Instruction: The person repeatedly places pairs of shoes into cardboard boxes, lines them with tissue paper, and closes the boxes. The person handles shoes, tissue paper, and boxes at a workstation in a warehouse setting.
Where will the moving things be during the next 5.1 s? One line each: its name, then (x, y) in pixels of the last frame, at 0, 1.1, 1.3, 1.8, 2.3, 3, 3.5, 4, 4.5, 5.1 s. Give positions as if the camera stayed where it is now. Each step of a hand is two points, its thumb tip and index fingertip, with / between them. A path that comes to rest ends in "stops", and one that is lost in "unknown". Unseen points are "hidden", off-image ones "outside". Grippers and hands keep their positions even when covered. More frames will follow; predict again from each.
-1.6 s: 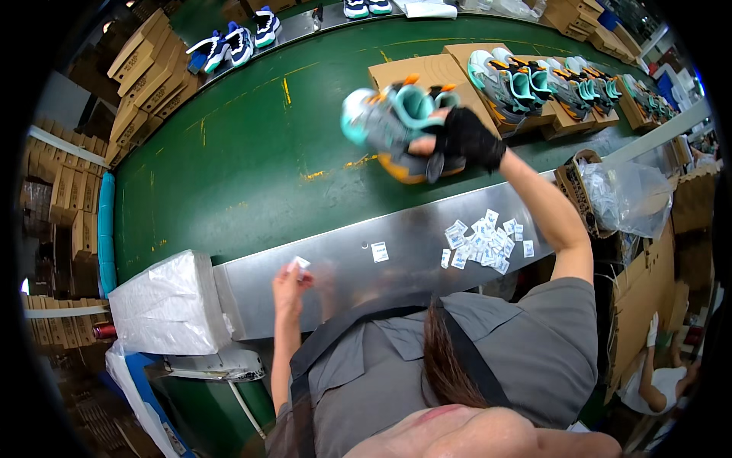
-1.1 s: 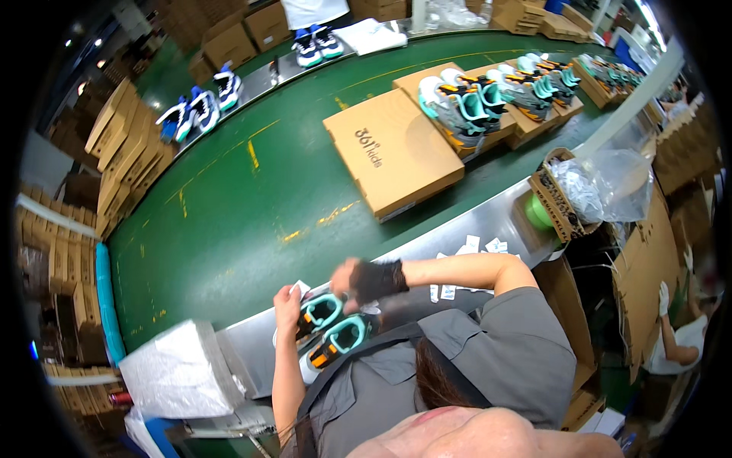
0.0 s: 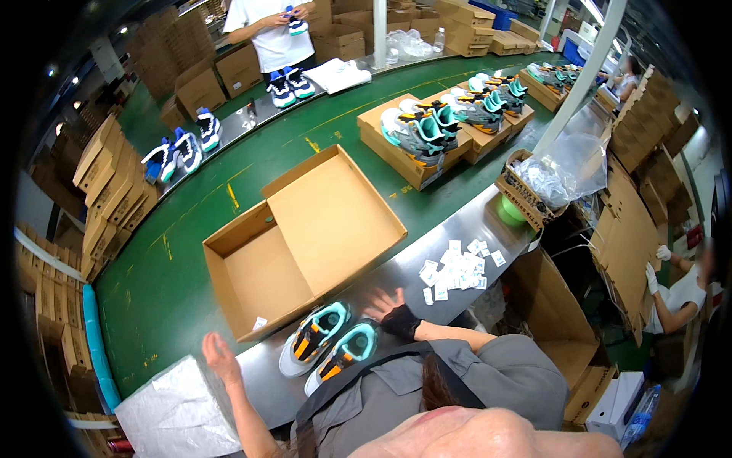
grey, teal and orange sneaker: (342, 357) (342, 357) (342, 357) (342, 357) (342, 357) (286, 352) hidden hidden hidden hidden
grey, teal and orange sneaker: (313, 338) (313, 338) (313, 338) (313, 338) (313, 338) (313, 338) (313, 338) (313, 338) (320, 331) (230, 282)
white patterned tissue sheet: hidden (176, 415) (152, 413) (208, 278) (274, 238) (286, 248) (256, 250) (263, 256) (244, 264) (244, 264)
left hand: (219, 340)/(213, 335) (181, 419)/(183, 422) (136, 415)/(142, 415) (260, 255)/(239, 233) (196, 300)/(191, 308) (214, 323)/(218, 321) (240, 300)/(236, 290) (272, 308)/(260, 294) (330, 347)/(304, 321) (221, 282)/(235, 280)
right hand: (376, 317)/(366, 309) (397, 298)/(393, 283) (381, 280)/(377, 263) (284, 239)/(283, 241) (397, 212)/(404, 207) (316, 351)/(312, 338) (252, 299)/(253, 295) (294, 276)/(293, 267) outside (323, 330)/(319, 320)

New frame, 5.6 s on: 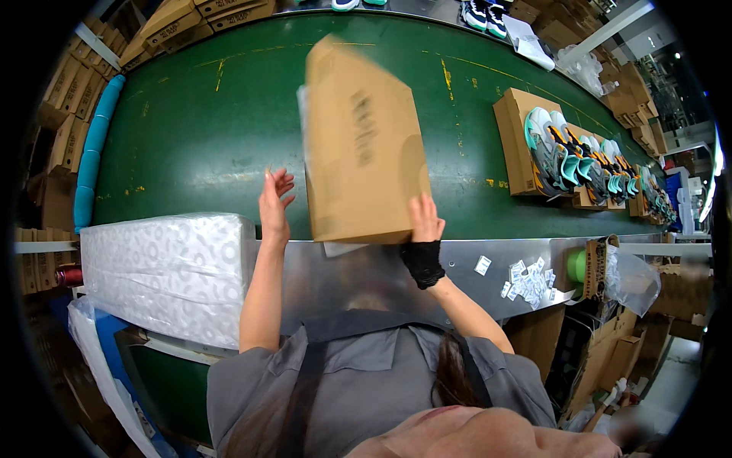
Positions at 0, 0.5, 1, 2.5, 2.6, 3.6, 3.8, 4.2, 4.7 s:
brown 361 kids shoebox: (364, 151) (364, 164) (149, 271) hidden hidden hidden hidden hidden hidden
brown 361 kids shoebox: (528, 149) (528, 149) (528, 149) (528, 149) (528, 149) (513, 168) (468, 156) (428, 173) (428, 173)
grey, teal and orange sneaker: (549, 152) (549, 152) (549, 152) (484, 224) (470, 239) (411, 302) stops
grey, teal and orange sneaker: (570, 147) (570, 147) (570, 147) (516, 185) (500, 195) (408, 265) stops
small white sachet: (483, 264) (483, 264) (480, 260) (354, 246) (365, 235) (458, 202) (429, 210) (373, 226) (373, 226)
left hand: (279, 175)/(294, 172) (291, 170)/(310, 171) (179, 308)/(193, 292) (353, 241)/(358, 234) (359, 230)/(364, 223) (460, 208)/(457, 201) (420, 216)/(404, 211) (250, 245)/(234, 239) (185, 288)/(186, 290)
right hand: (414, 229)/(416, 204) (403, 224)/(389, 196) (472, 267)/(480, 253) (515, 270)/(516, 245) (506, 281)/(505, 256) (529, 228)/(550, 197) (550, 215)/(549, 200) (465, 264)/(475, 247) (476, 254)/(483, 239)

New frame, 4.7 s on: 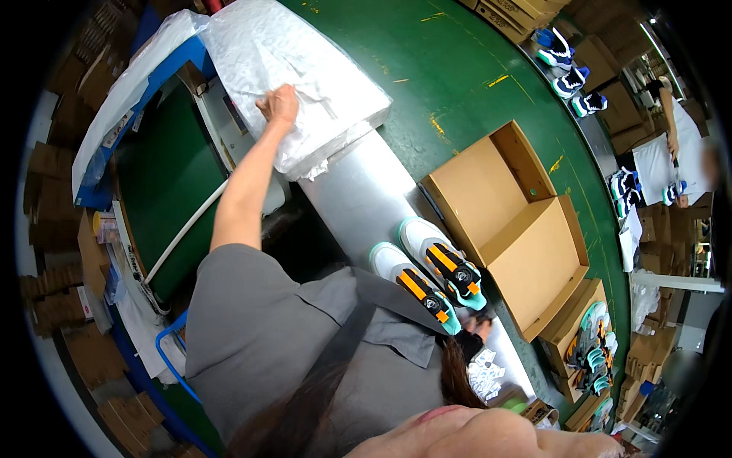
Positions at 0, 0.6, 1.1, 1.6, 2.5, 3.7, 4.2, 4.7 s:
brown 361 kids shoebox: (509, 229) (509, 229) (509, 229) (509, 229) (509, 229) (509, 229) (516, 201) (480, 155)
grey, teal and orange sneaker: (414, 289) (414, 289) (414, 289) (414, 289) (479, 178) hidden hidden hidden
grey, teal and orange sneaker: (441, 262) (441, 262) (441, 262) (441, 262) (441, 262) (491, 144) (510, 191) hidden
white patterned tissue sheet: (292, 86) (467, 170) (520, 222) (531, 225) (579, 211) (583, 214) (583, 214) hidden
left hand: (294, 91)/(290, 94) (594, 246)/(591, 233) (437, 137)/(438, 105) (453, 132)/(453, 141) (491, 145)/(491, 144) (481, 145)/(478, 139) (474, 140)/(474, 144) (456, 120)/(456, 134)
right hand: (472, 319)/(488, 315) (518, 244)/(530, 233) (560, 335)/(558, 330) (489, 335)/(504, 331) (478, 178)/(483, 182) (496, 228)/(526, 216) (490, 240)/(502, 242) (476, 218)/(489, 196)

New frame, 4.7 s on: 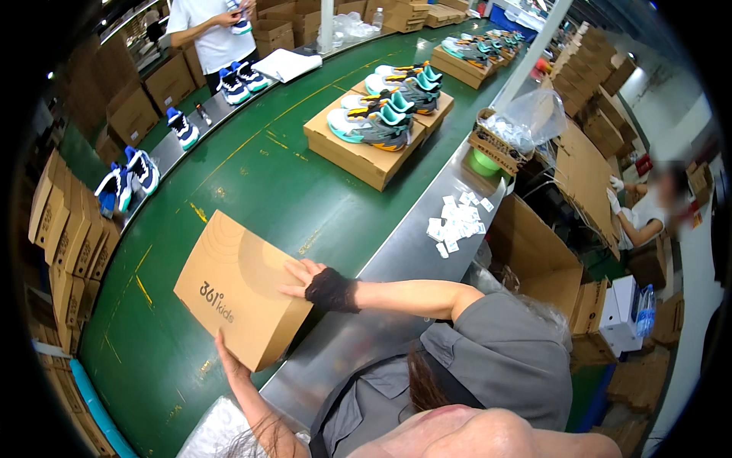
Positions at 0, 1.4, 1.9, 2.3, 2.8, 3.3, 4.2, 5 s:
brown 361 kids shoebox: (360, 144) (360, 144) (360, 144) (360, 144) (360, 144) (366, 147) (317, 224) (317, 224)
grey, teal and orange sneaker: (368, 127) (368, 127) (368, 127) (365, 140) (410, 295) (419, 298) stops
grey, teal and orange sneaker: (377, 108) (377, 108) (377, 108) (376, 120) (381, 271) (386, 286) stops
white patterned tissue sheet: hidden hidden hidden hidden hidden hidden outside (229, 441)
small white sachet: hidden hidden (393, 260) (357, 353) (333, 271) (342, 267) (319, 296) (319, 296)
left hand: (219, 331)/(231, 321) (332, 348)/(330, 343) (396, 254)/(400, 260) (358, 352)/(368, 355) (337, 270)/(340, 275) (346, 263)/(345, 268) (251, 419)/(242, 424) (220, 457)/(213, 450)
right hand: (306, 295)/(280, 288) (481, 209)/(482, 207) (418, 222)/(407, 210) (379, 144)/(372, 127) (432, 274)/(416, 272) (373, 201)/(358, 181) (405, 247)/(401, 233) (396, 243)/(390, 226)

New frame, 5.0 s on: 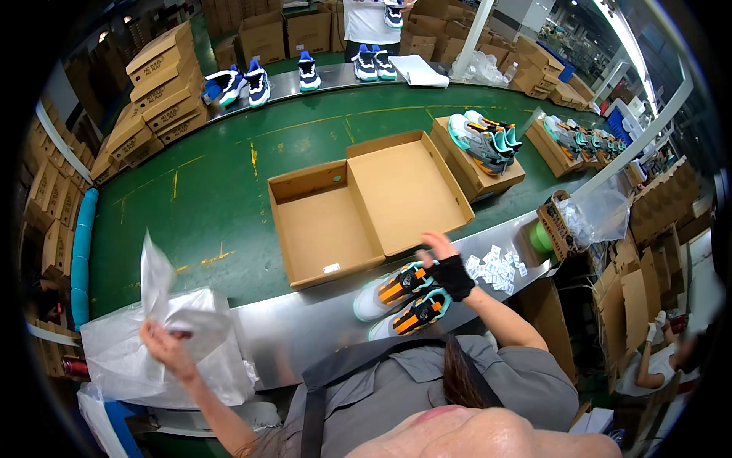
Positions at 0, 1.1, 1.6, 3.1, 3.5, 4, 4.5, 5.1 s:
brown 361 kids shoebox: (366, 208) (366, 208) (366, 208) (366, 208) (366, 208) (330, 211) (304, 225) (262, 246)
grey, teal and orange sneaker: (392, 291) (392, 291) (392, 291) (395, 298) (357, 274) (309, 232) hidden hidden
white patterned tissue sheet: (172, 321) (387, 199) (387, 183) (312, 202) (312, 202) (312, 202) hidden hidden
left hand: (153, 324)/(152, 316) (243, 261)/(241, 268) (277, 254)/(280, 253) (336, 256)/(324, 243) (346, 304)/(336, 274) (304, 220)/(313, 229) (269, 255)/(273, 263) (222, 295)/(233, 285)
right hand: (422, 256)/(425, 237) (486, 209)/(493, 212) (416, 318)/(406, 304) (428, 262)/(422, 266) (391, 260)/(377, 251) (367, 257)/(364, 255) (357, 258)/(333, 243) (359, 267)/(346, 243)

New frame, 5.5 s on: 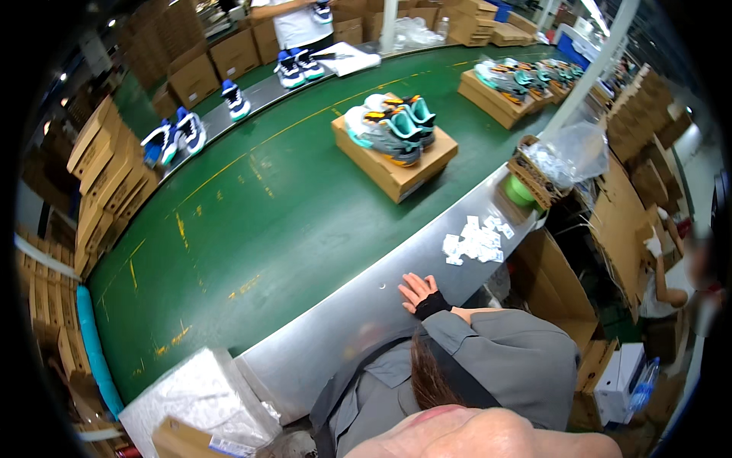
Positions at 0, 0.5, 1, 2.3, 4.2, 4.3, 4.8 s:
grey, teal and orange sneaker: (383, 135) (383, 135) (383, 135) (383, 135) (369, 198) (363, 262) (374, 332)
grey, teal and orange sneaker: (401, 117) (401, 117) (401, 117) (401, 117) (373, 153) (350, 223) (349, 307)
small white sachet: hidden hidden hidden hidden (331, 319) (289, 310) (334, 280)
left hand: (242, 417)/(236, 413) (341, 333)/(316, 323) (346, 331)/(321, 321) (339, 324)/(317, 317) (323, 323)/(330, 322) (286, 316)/(293, 313) (325, 280)/(330, 287)
right hand: (407, 304)/(403, 286) (407, 301)/(404, 286) (412, 298)/(407, 286) (455, 257)/(453, 251) (410, 209)/(407, 189) (418, 267)/(408, 249) (380, 221)/(370, 210)

